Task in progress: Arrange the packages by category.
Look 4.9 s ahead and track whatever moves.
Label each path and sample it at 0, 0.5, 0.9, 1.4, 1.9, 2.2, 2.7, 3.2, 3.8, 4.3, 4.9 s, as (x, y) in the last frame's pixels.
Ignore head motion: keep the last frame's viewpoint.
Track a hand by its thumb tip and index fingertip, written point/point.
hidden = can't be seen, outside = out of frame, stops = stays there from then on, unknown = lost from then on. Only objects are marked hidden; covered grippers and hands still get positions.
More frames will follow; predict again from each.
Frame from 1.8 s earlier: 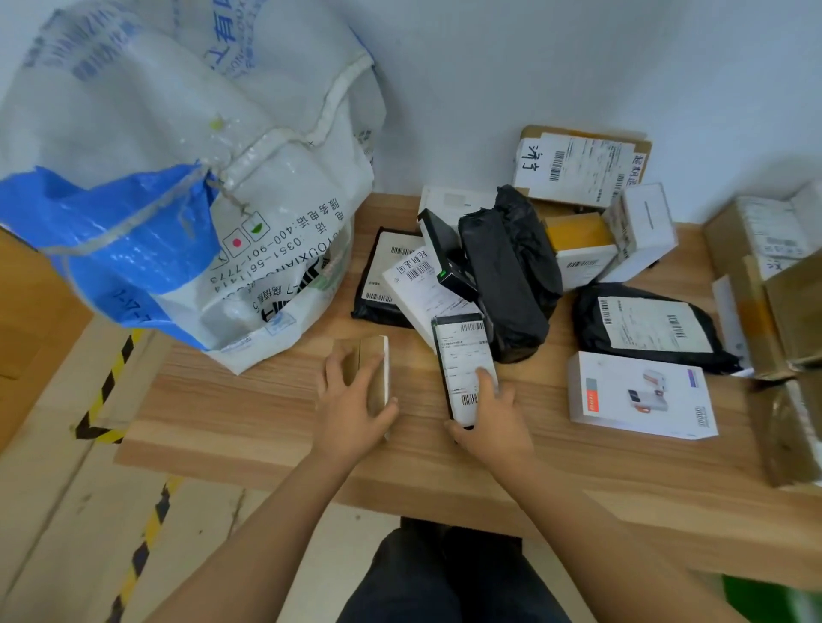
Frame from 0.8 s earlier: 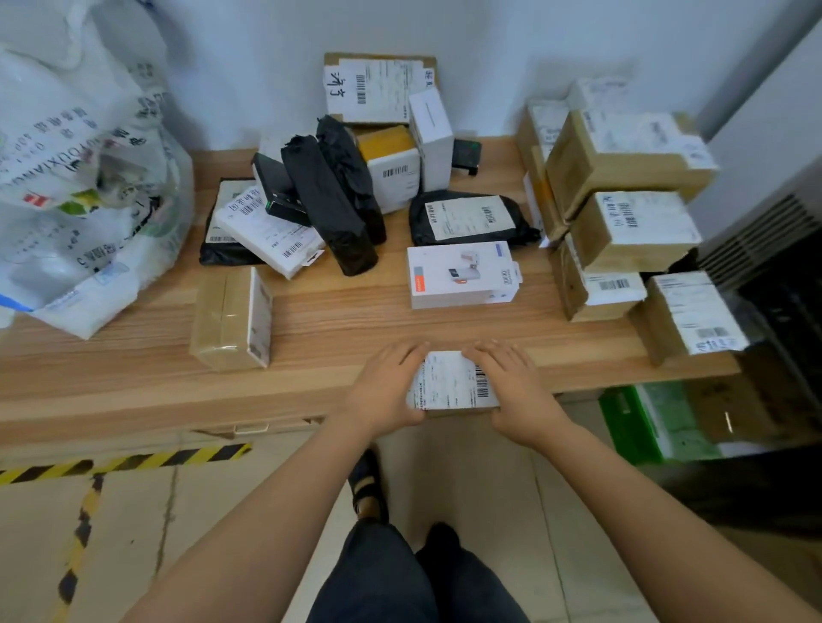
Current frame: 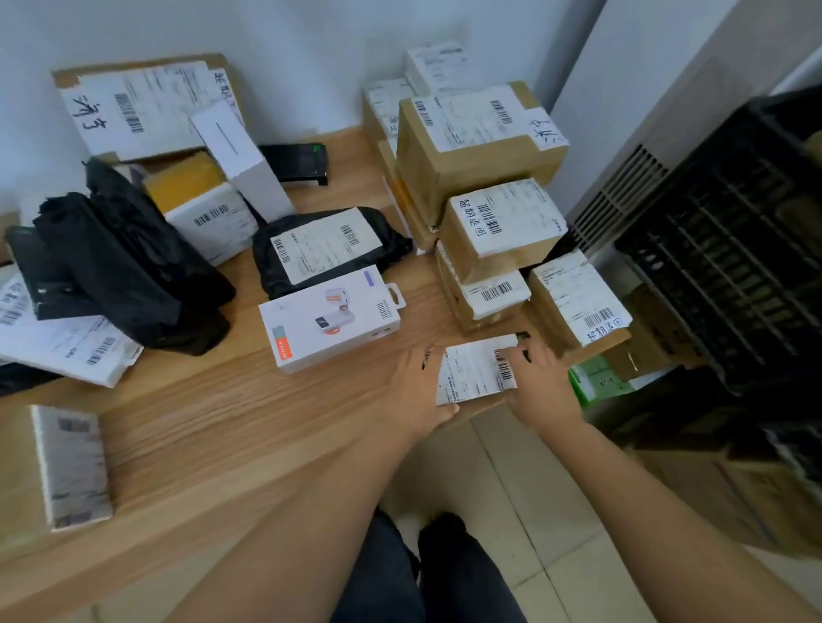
flat black box with green logo and label: (478, 370) (486, 357) (487, 354) (487, 354) (487, 354) (487, 354) (487, 354) (487, 354) hidden hidden hidden
white product box with hang tab: (330, 319) (330, 319) (330, 319) (334, 317) (338, 329) (341, 351) (323, 364) (326, 366) (484, 369) (480, 359) (476, 365)
left hand: (461, 401)/(441, 338) (436, 392)/(422, 369) (313, 378)/(299, 361) (287, 315)/(272, 312) (261, 342)/(252, 334) (263, 379)/(275, 372) (321, 424)/(247, 373) (295, 424)/(261, 337) (459, 417)/(443, 328) (448, 375)/(431, 355) (244, 307)/(240, 312)
right hand: (516, 388)/(506, 352) (488, 371)/(467, 348) (405, 334)/(387, 317) (358, 292)/(371, 276) (380, 295)/(403, 291) (388, 324)/(382, 295) (379, 362)/(363, 328) (365, 375)/(330, 303) (513, 391)/(504, 307) (502, 376)/(476, 335) (350, 261)/(329, 232)

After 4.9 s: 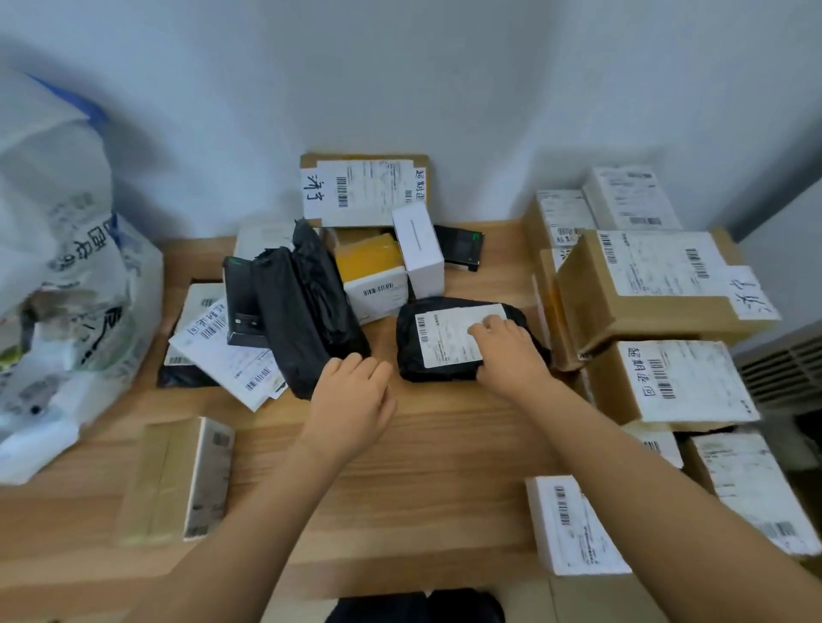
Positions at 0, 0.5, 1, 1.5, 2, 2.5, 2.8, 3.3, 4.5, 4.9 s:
black plastic parcel with white label: (466, 338) (450, 363) (462, 366) (529, 274) (691, 165) (660, 148) (638, 171) (654, 182) (641, 183) (641, 183)
left hand: (384, 389)/(378, 390) (393, 366)/(390, 368) (406, 370)/(400, 373) (432, 294)/(430, 290) (547, 230)/(549, 223) (576, 220)/(580, 215) (580, 227)/(571, 229) (579, 222)/(564, 228) (283, 276)/(277, 284) (307, 286)/(302, 289)
right hand: (484, 363)/(471, 327) (445, 393)/(466, 329) (458, 403)/(480, 330) (529, 324)/(590, 245) (693, 190)/(785, 134) (648, 163)/(709, 144) (627, 193)/(682, 171) (645, 183)/(653, 170) (396, 244)/(428, 211) (427, 280)/(422, 229)

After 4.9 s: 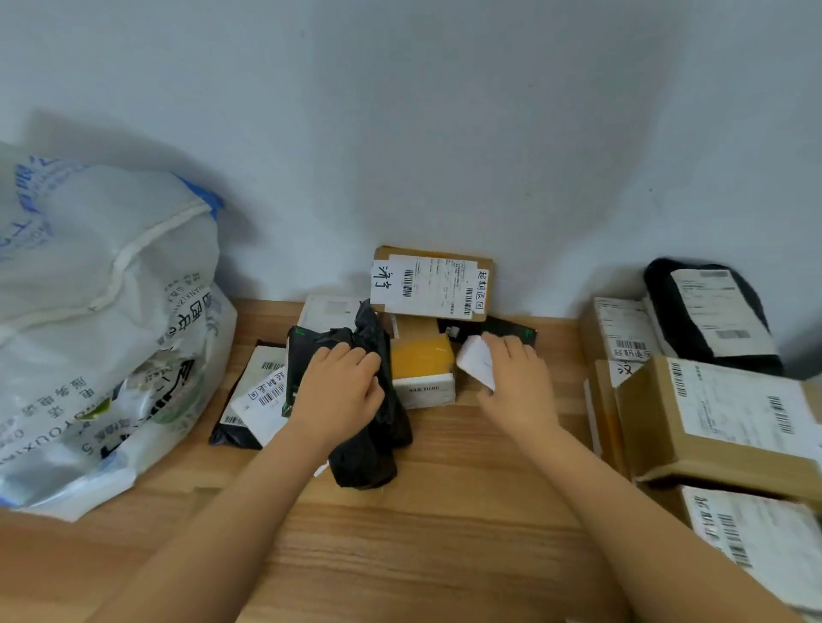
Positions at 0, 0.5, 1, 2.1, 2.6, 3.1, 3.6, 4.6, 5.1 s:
white rectangular box with red mark: (480, 364) (513, 447) (508, 440) (500, 447) (516, 452) (558, 435) (574, 431) stops
flat brown box with handwritten label: (432, 285) (432, 285) (432, 285) (432, 285) (432, 285) (432, 285) (432, 285) (441, 276) (491, 348)
left hand: (370, 381)/(365, 384) (395, 431)/(392, 428) (377, 448)/(375, 447) (392, 444)/(387, 446) (403, 455)/(398, 459) (413, 443)/(409, 445) (431, 400)/(427, 401) (399, 288)/(382, 254) (442, 364)/(417, 304)
right hand: (484, 388)/(485, 336) (493, 524)/(490, 492) (474, 480)/(530, 468) (501, 476)/(530, 454) (463, 485)/(553, 475) (532, 469)/(556, 433) (524, 418)/(540, 394) (481, 291)/(491, 284) (552, 338)/(575, 330)

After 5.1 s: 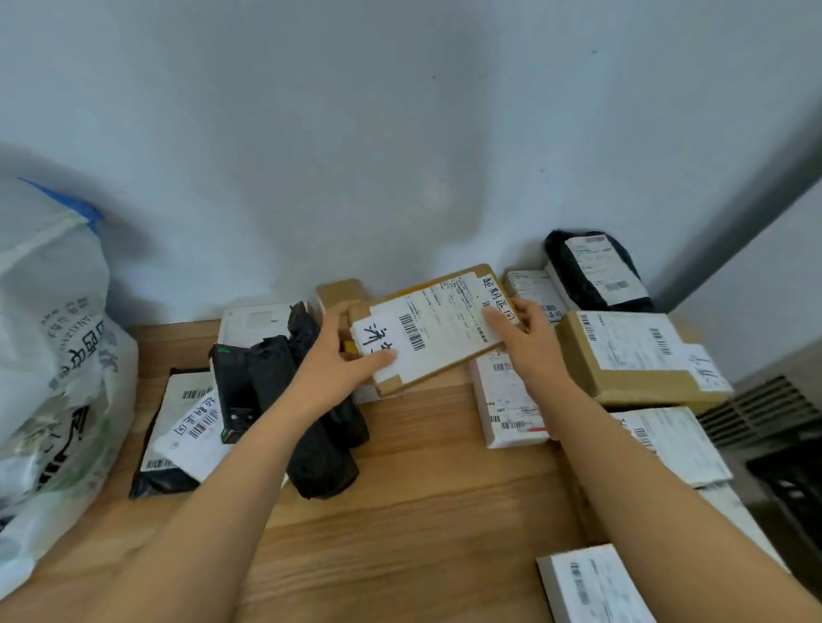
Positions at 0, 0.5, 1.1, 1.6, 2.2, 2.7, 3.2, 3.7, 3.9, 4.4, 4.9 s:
flat brown box with handwritten label: (433, 329) (470, 407) (567, 486) (674, 538) (658, 539) (692, 554) (717, 549) stops
yellow-taped box with white label: (377, 363) (377, 363) (377, 363) (377, 363) (377, 363) (377, 363) (377, 363) (377, 363) (377, 365) (392, 370) (414, 432)
left hand: (394, 350)/(358, 296) (472, 447)/(427, 414) (568, 574)/(532, 486) (674, 580)/(645, 537) (678, 610)/(645, 550) (667, 589)/(661, 586) (442, 502)/(426, 499) (293, 422)/(286, 419) (298, 403)/(294, 390) (323, 383)/(323, 370) (373, 403)/(374, 389)
right hand: (488, 308)/(504, 299) (494, 439)/(508, 415) (656, 460)/(655, 432) (806, 564)/(792, 539) (776, 576)/(784, 544) (728, 570)/(718, 546) (505, 488)/(501, 472) (382, 406)/(381, 384) (380, 377)/(377, 337) (387, 374)/(404, 323) (431, 418)/(440, 403)

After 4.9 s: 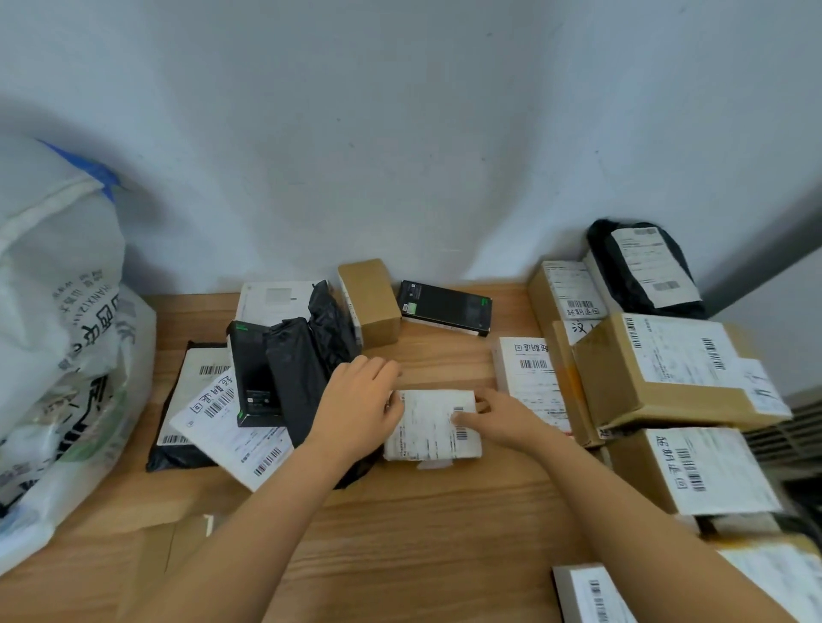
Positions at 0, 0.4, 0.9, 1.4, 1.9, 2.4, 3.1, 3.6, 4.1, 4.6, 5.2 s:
flat black box with green logo and label: (444, 307) (444, 307) (436, 306) (465, 316) (447, 324) (453, 311) (481, 295) stops
small brown box with white labels: (370, 301) (370, 301) (370, 301) (370, 301) (370, 301) (370, 301) (370, 301) (370, 301) (370, 296) (370, 304) (392, 329)
left hand: (394, 396)/(396, 382) (395, 355)/(395, 343) (397, 329)/(398, 313) (429, 324)/(427, 283) (410, 315)/(410, 316) (424, 303)/(428, 302) (457, 319)/(450, 277) (430, 338)/(434, 320) (350, 369)/(343, 342) (345, 352)/(339, 326) (373, 319)/(349, 308)
right hand: (452, 414)/(461, 398) (469, 348)/(467, 328) (450, 326)/(455, 294) (473, 296)/(467, 315) (502, 292)/(497, 294) (469, 315)/(493, 307) (501, 305)/(515, 295) (489, 344)/(485, 333) (382, 317)/(396, 295) (390, 341)/(395, 286) (410, 330)/(427, 307)

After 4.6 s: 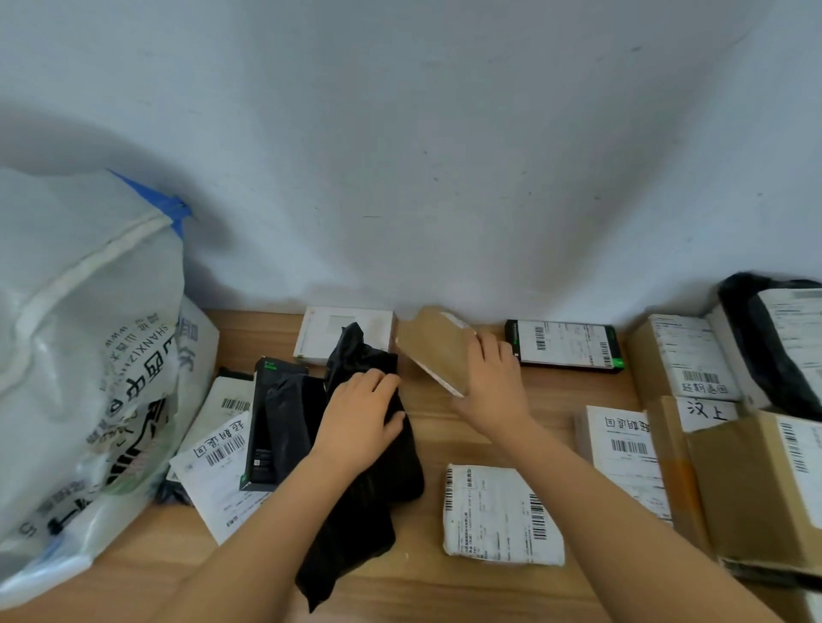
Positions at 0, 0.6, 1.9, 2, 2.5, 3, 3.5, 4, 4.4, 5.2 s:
small brown box with white labels: (437, 347) (459, 379) (463, 401) (468, 400) (547, 351) (570, 332) (577, 329) stops
left hand: (405, 409)/(401, 375) (439, 372)/(413, 351) (451, 442)/(423, 363) (454, 440)/(434, 360) (507, 378)/(503, 329) (463, 382)/(466, 372) (374, 472)/(372, 461) outside outside outside
right hand: (456, 396)/(468, 333) (482, 389)/(503, 360) (498, 416)/(505, 381) (490, 431)/(490, 368) (567, 379)/(561, 318) (589, 355)/(582, 313) (488, 453)/(469, 423) (342, 617)/(318, 585) outside outside

